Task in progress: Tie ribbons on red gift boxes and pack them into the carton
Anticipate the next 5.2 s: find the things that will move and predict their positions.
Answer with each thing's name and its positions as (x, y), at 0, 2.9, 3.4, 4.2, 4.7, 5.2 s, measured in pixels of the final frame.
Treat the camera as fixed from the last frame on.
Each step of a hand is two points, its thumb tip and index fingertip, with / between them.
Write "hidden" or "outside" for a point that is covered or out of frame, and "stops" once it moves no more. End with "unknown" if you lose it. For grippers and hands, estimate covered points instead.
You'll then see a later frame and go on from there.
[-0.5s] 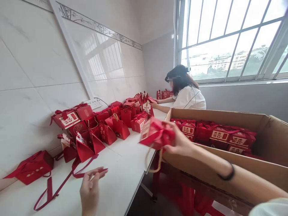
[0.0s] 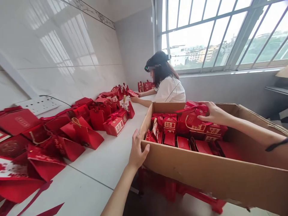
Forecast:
red gift box with ribbon bow and rope handle: (194, 120) (165, 123) (166, 125) (158, 115) stops
red gift box with ribbon bow and cream label: (114, 125) (114, 125) (114, 125) (114, 130) (101, 154) outside
left hand: (146, 145)/(143, 134) (146, 151)/(145, 139) (148, 153)/(146, 139) (150, 156)/(143, 137) (72, 197)/(83, 195) outside
right hand: (197, 114)/(197, 103) (157, 115)/(162, 108) (159, 112)/(159, 107) (113, 135)/(115, 125) (112, 155)/(94, 143) outside

